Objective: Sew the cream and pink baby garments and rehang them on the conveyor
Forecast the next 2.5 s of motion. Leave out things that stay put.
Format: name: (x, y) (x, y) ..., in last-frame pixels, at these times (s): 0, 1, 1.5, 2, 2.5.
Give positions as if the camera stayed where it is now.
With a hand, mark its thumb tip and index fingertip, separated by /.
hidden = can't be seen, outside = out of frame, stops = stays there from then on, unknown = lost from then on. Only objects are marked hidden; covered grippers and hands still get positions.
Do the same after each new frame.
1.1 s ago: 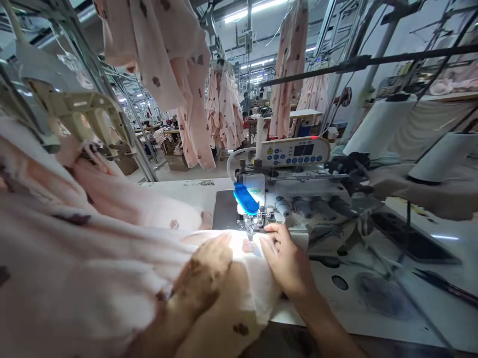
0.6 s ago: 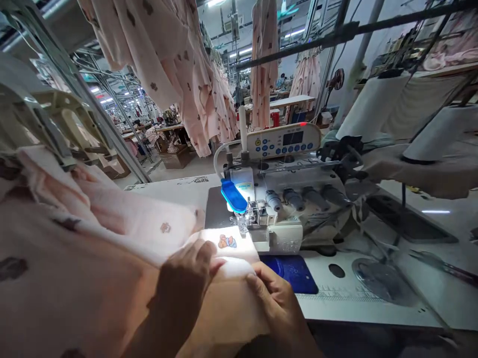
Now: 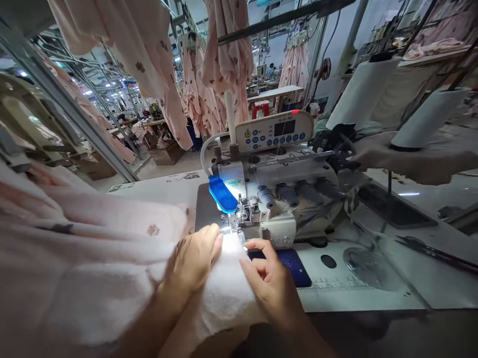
pink baby garment with bear print: (119, 273) (119, 297) (123, 301) (120, 300) (133, 277)
left hand: (216, 234)/(213, 246) (240, 312)/(249, 303) (243, 343)/(256, 330) (258, 331)/(252, 315) (231, 282)/(239, 260)
right hand: (242, 258)/(241, 251) (241, 294)/(244, 300) (255, 341)/outside (277, 325)/(267, 329) (265, 280)/(253, 279)

